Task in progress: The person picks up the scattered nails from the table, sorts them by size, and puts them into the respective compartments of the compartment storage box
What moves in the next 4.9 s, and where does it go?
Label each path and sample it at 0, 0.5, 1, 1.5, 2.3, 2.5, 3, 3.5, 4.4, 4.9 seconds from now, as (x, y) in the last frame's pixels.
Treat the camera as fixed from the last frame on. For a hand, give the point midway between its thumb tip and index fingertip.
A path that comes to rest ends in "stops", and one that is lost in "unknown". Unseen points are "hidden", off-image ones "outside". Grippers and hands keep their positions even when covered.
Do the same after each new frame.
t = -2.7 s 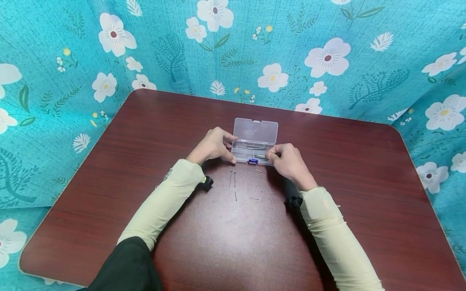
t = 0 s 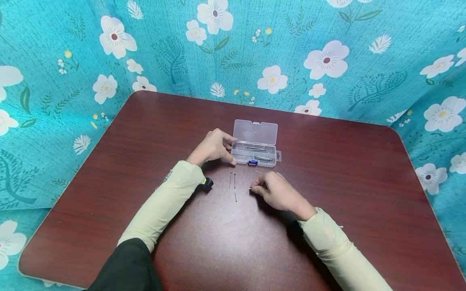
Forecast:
small silver nail: (251, 189) (249, 173) (247, 166) (246, 156) hidden hidden hidden hidden hidden hidden
right hand: (258, 190) (255, 172) (253, 163) (252, 155) (252, 152) (256, 155) (261, 162) (264, 172) (268, 182) (264, 172)

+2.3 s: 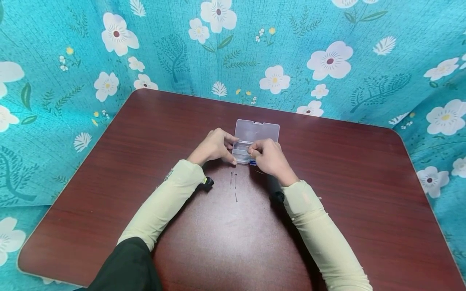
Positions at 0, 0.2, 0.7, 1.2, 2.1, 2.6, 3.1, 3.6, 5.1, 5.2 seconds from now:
small silver nail: (259, 171) (259, 171) (259, 171) (259, 171) (259, 174) (257, 172) (254, 167) (253, 161) hidden hidden
right hand: (253, 152) (257, 156) (263, 162) (265, 173) (270, 182) (265, 172) (262, 168) (259, 160) (254, 166) (253, 168)

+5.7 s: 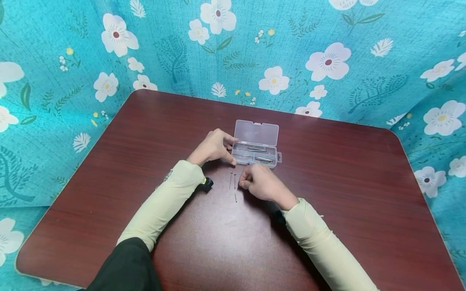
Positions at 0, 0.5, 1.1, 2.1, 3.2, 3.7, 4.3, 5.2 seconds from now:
short dark nail: (236, 197) (236, 197) (235, 197) (237, 186) (244, 156) (243, 154) hidden hidden
right hand: (245, 186) (239, 199) (241, 200) (242, 186) (249, 155) (248, 152) (249, 157) (241, 178)

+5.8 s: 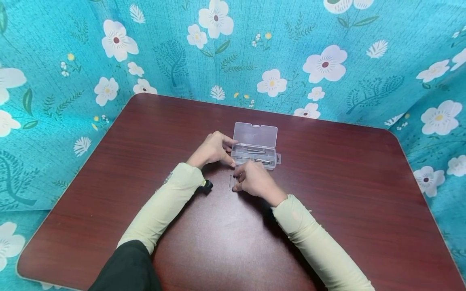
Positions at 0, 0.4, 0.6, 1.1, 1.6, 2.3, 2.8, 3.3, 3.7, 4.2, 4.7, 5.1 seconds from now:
long dark nail: (234, 184) (237, 186) (238, 185) (244, 184) (248, 177) (253, 170) (260, 160) (260, 159) (260, 160) hidden hidden hidden
right hand: (236, 184) (244, 182) (246, 180) (253, 177) (259, 171) (264, 168) (271, 158) (271, 157) (272, 155) (264, 157) (249, 168) (237, 176)

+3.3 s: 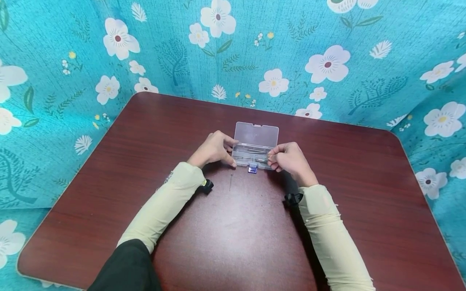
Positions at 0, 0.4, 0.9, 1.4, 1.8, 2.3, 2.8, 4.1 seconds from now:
long thin nail: (231, 182) (231, 182) (231, 182) (231, 182) (231, 182) (231, 182) (232, 183) (258, 148)
right hand: (273, 157) (273, 155) (266, 157) (251, 168) (238, 177) (233, 182) (241, 180) (268, 143)

